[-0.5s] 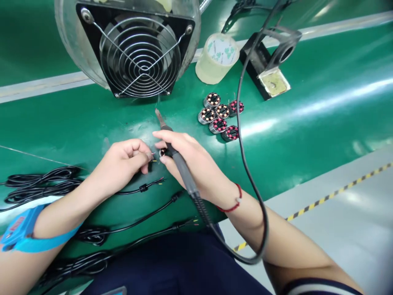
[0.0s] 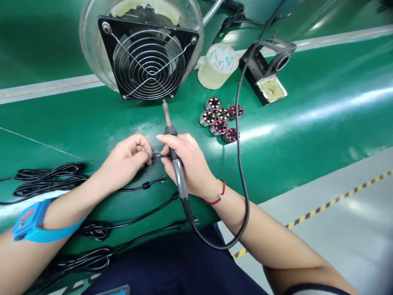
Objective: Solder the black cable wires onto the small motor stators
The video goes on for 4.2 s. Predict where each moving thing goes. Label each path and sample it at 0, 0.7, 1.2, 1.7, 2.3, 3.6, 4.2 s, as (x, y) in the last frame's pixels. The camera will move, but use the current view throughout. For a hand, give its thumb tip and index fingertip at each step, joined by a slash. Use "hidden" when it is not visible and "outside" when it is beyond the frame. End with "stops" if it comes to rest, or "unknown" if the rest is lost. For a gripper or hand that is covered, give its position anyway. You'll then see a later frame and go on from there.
soldering iron: (176, 162) (183, 165) (177, 159) (231, 203) (237, 205) (180, 161) (180, 164)
bundled black cable: (52, 172) (51, 174) (56, 173) (56, 173) (66, 170) (58, 172) (57, 174)
thin silver solder wire: (43, 144) (56, 129) (56, 144) (57, 144) (74, 148) (65, 144) (61, 145)
left hand: (152, 155)/(149, 154) (155, 158)/(156, 163) (155, 154)/(154, 158) (156, 157)/(154, 162) (157, 156)/(154, 161) (157, 153)/(156, 157) (158, 153)/(154, 155)
right hand: (165, 157)/(154, 140) (166, 156)/(157, 137) (165, 150)/(153, 136) (190, 178)/(190, 166) (189, 180)/(194, 173) (168, 151)/(154, 134) (166, 154)/(154, 140)

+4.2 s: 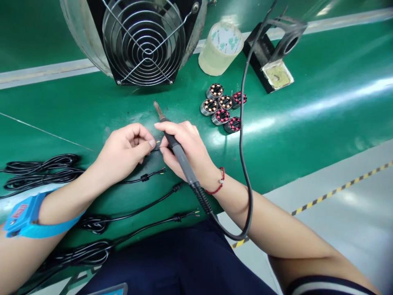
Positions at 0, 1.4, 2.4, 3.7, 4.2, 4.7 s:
soldering iron: (179, 154) (188, 154) (243, 185) (180, 147) stops
copper-wound motor stator: hidden (175, 143) (169, 141) (168, 141) (170, 147) (169, 149)
bundled black cable: (44, 164) (46, 165) (62, 161) (47, 162) (59, 158) (55, 158)
thin silver solder wire: (47, 133) (54, 129) (68, 133) (55, 123) (53, 142) (53, 142)
left hand: (156, 143)/(152, 146) (154, 148)/(154, 152) (155, 147)/(154, 151) (152, 150)/(148, 149) (159, 146)/(153, 153) (161, 147)/(155, 156)
right hand: (165, 144)/(151, 129) (165, 140)/(158, 119) (193, 167)/(196, 160) (167, 145)/(154, 123) (170, 151)/(158, 126) (168, 150)/(157, 127)

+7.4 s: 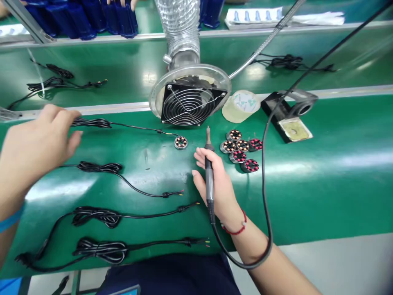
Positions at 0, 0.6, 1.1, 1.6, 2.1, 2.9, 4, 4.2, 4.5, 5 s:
soldering iron: (209, 176) (206, 188) (238, 161) (206, 185) (196, 188) (204, 187) (205, 186) (211, 181) (221, 194) (222, 192)
copper-wound motor stator: (228, 147) (228, 147) (229, 145) (187, 171) (187, 173) (191, 174) (194, 171) stops
bundled black cable: (100, 167) (100, 167) (100, 167) (100, 167) (100, 167) (100, 167) (100, 167) (104, 166) (111, 167) (112, 166)
thin silver solder wire: hidden (101, 141) (107, 141) (110, 137) (117, 142) (125, 133) (113, 143) (119, 130) (108, 150) (119, 140)
right hand: (196, 172)/(198, 152) (191, 177)/(187, 163) (234, 157)/(228, 140) (199, 185)/(188, 165) (186, 177)/(181, 162) (189, 179)/(190, 162) (196, 178)/(191, 159) (200, 178)/(198, 158) (199, 183)/(200, 164) (194, 181)/(203, 161)

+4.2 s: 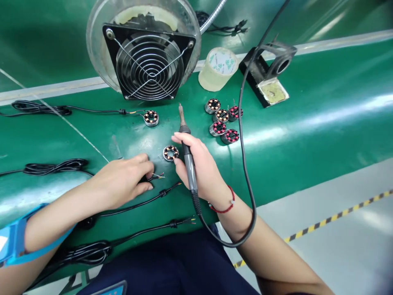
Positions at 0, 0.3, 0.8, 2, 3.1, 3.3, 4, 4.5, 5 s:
soldering iron: (189, 161) (197, 174) (199, 171) (236, 194) (184, 164) (182, 158) (181, 165) (182, 163) (226, 184)
thin silver solder wire: (60, 117) (35, 144) (53, 129) (66, 144) (63, 144) (61, 143) (60, 136) (61, 135) (66, 143)
left hand: (152, 183)/(148, 179) (157, 168)/(148, 173) (161, 159)/(157, 177) (156, 148)/(157, 157) (155, 148)/(156, 157) (154, 148)/(155, 151) (155, 151)/(152, 152) (155, 154)/(154, 157) (155, 157)/(153, 164)
right hand: (177, 160)/(171, 137) (175, 166)/(169, 143) (169, 164)/(175, 140) (188, 173)/(195, 165) (167, 150)/(154, 133) (168, 149)/(158, 131) (162, 153)/(154, 136) (163, 153)/(157, 133) (185, 161)/(180, 146)

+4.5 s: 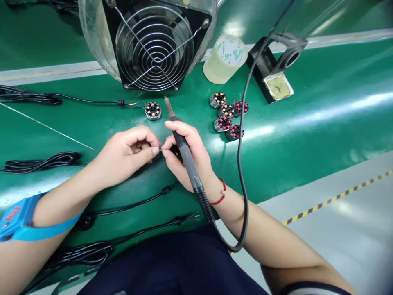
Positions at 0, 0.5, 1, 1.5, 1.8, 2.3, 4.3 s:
soldering iron: (189, 161) (241, 184) (248, 198) (247, 197) (245, 194) (180, 160) (187, 170)
copper-wound motor stator: (176, 152) (175, 149) (175, 149) (175, 149) (175, 149) hidden (164, 150)
bundled black cable: (43, 163) (42, 163) (42, 161) (42, 160) (41, 161) (42, 162) (38, 170)
bundled black cable: (61, 5) (61, 5) (61, 5) (61, 5) (61, 5) (61, 5) outside
thin silver solder wire: (48, 127) (54, 137) (62, 146) (65, 146) (64, 146) (53, 142) hidden
left hand: (158, 150)/(156, 153) (157, 154)/(155, 161) (156, 153)/(154, 159) (155, 152)/(154, 158) (156, 151)/(155, 157) (154, 150)/(154, 153) outside
right hand: (167, 149)/(162, 127) (192, 158)/(189, 142) (198, 175)/(200, 169) (198, 175)/(200, 168) (192, 170)/(193, 158) (168, 146)/(156, 130) (167, 152)/(153, 138)

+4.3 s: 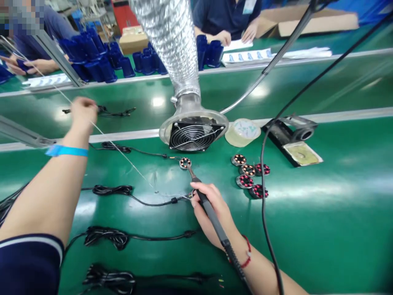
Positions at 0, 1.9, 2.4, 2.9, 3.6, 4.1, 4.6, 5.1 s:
soldering iron: (212, 217) (209, 208) (212, 215) (214, 216) (213, 211) (260, 238) (266, 254) (263, 249)
bundled black cable: (113, 190) (113, 190) (113, 190) (114, 187) (117, 187) (117, 186) (122, 187) (123, 186)
bundled black cable: (93, 110) outside (19, 207) hidden hidden hidden hidden hidden
thin silver solder wire: (95, 127) (72, 113) (72, 113) (134, 159) (152, 180) (154, 185) (164, 189) (163, 189)
left hand: (110, 102)/(108, 103) outside (50, 155)/(49, 156) (189, 196)/(188, 200) stops
right hand: (196, 197)/(189, 185) (194, 202)/(189, 191) (194, 199)/(186, 190) (197, 198)/(190, 187) (197, 194)/(188, 182) (219, 206)/(215, 192) (223, 226)/(226, 220) (223, 223)/(227, 212)

